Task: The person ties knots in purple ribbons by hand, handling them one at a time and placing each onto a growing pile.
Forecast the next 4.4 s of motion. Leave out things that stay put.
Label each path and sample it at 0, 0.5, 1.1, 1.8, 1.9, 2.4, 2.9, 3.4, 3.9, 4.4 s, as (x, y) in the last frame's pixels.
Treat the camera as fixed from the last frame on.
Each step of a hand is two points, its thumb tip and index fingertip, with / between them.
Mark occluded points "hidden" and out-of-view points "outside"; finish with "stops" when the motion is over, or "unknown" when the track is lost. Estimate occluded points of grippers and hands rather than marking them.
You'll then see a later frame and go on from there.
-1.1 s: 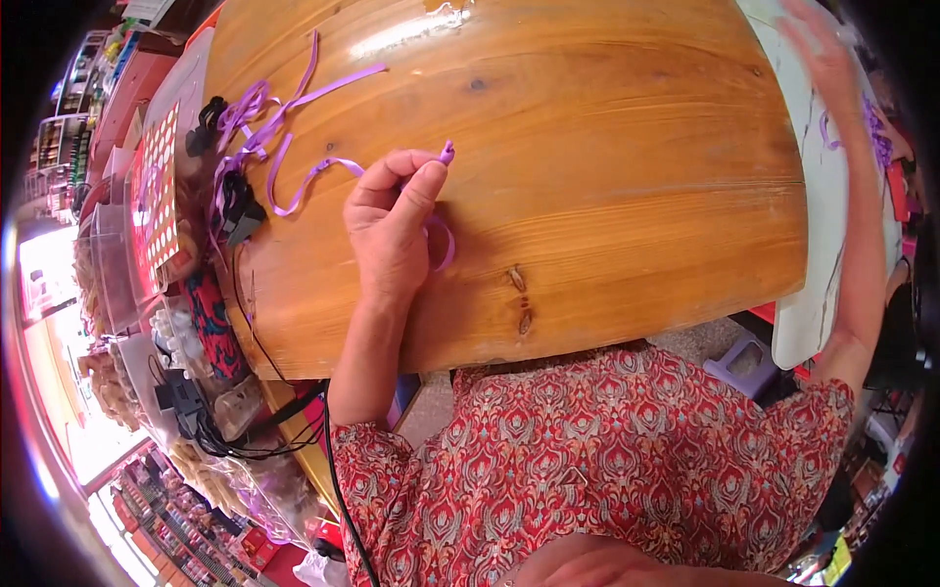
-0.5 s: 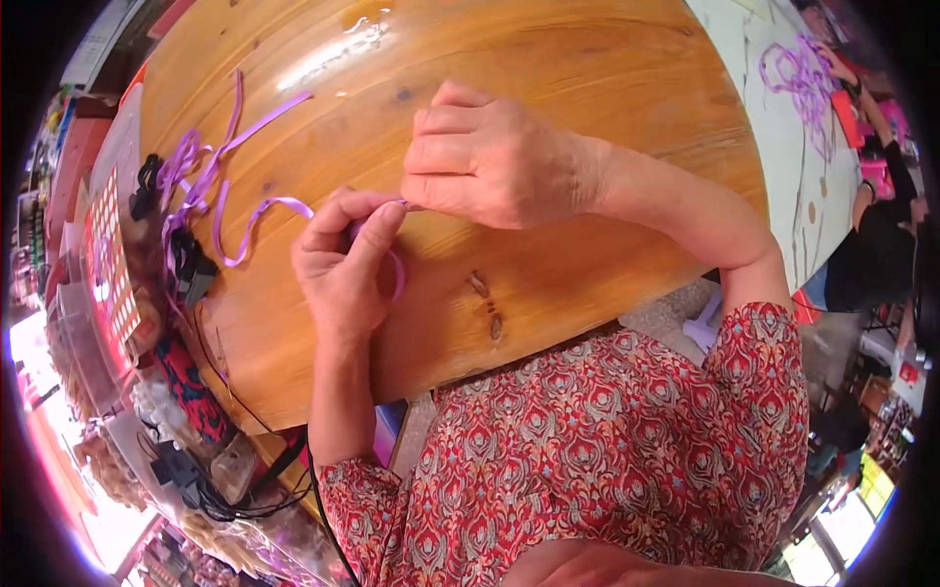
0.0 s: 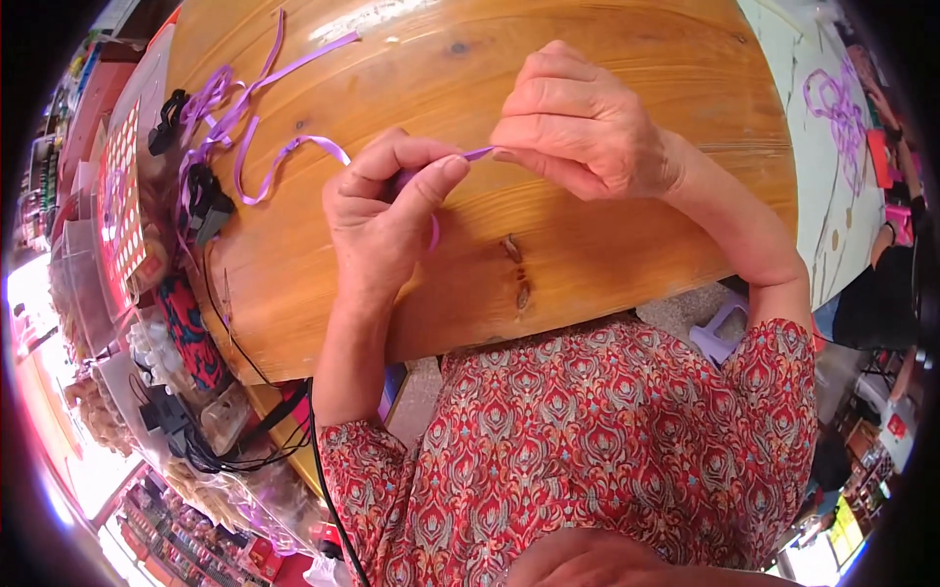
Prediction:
purple satin ribbon: (344, 157) (337, 154) (323, 146) (308, 192) (344, 163) (395, 138) (390, 126) (354, 153) (406, 177) (403, 178)
left hand: (457, 161)/(452, 162) (443, 159)/(437, 155) (412, 152)/(405, 147) (114, 242)/(128, 223) (131, 230)/(141, 212) (553, 134)/(527, 59) (527, 138)/(521, 112) (480, 128)/(480, 84) (554, 128)/(552, 135) (557, 132)/(557, 132)
right hand: (512, 153)/(506, 140) (498, 152)/(466, 101) (495, 164)/(476, 123) (649, 89)/(623, 73) (681, 86)/(662, 70) (583, 129)/(546, 88) (628, 114)/(614, 95) (601, 143)/(587, 129) (624, 125)/(614, 99) (600, 146)/(590, 119)

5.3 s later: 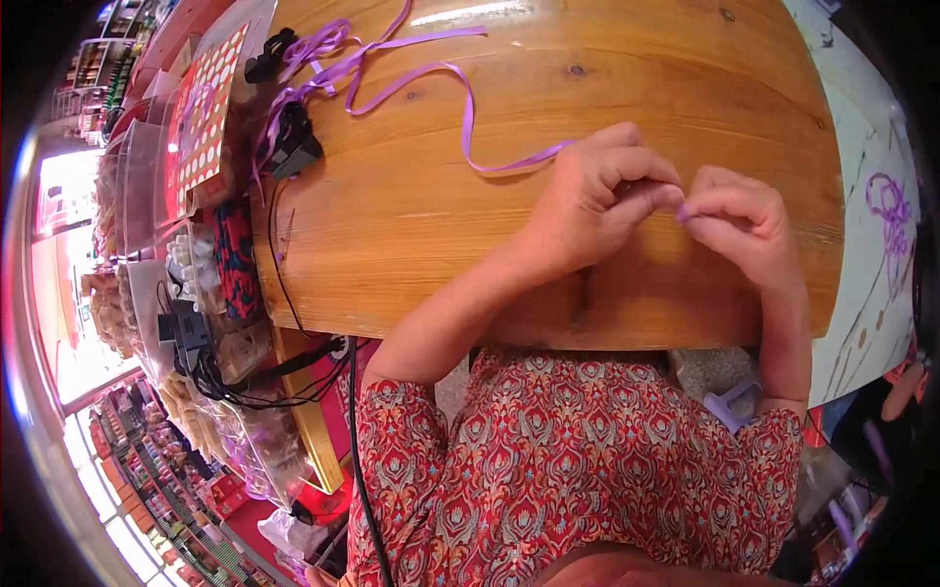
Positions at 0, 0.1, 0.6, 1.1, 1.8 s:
purple satin ribbon: (499, 167) (500, 160) (508, 166) (518, 164) (590, 139)
left hand: (666, 189)/(663, 187) (683, 190)/(679, 185) (666, 174)/(663, 161) (668, 182)/(664, 170) (677, 185)/(675, 185)
right hand: (698, 230)/(688, 218) (717, 228)/(708, 216) (691, 189)/(675, 159) (682, 183)/(686, 163) (695, 198)/(691, 168)

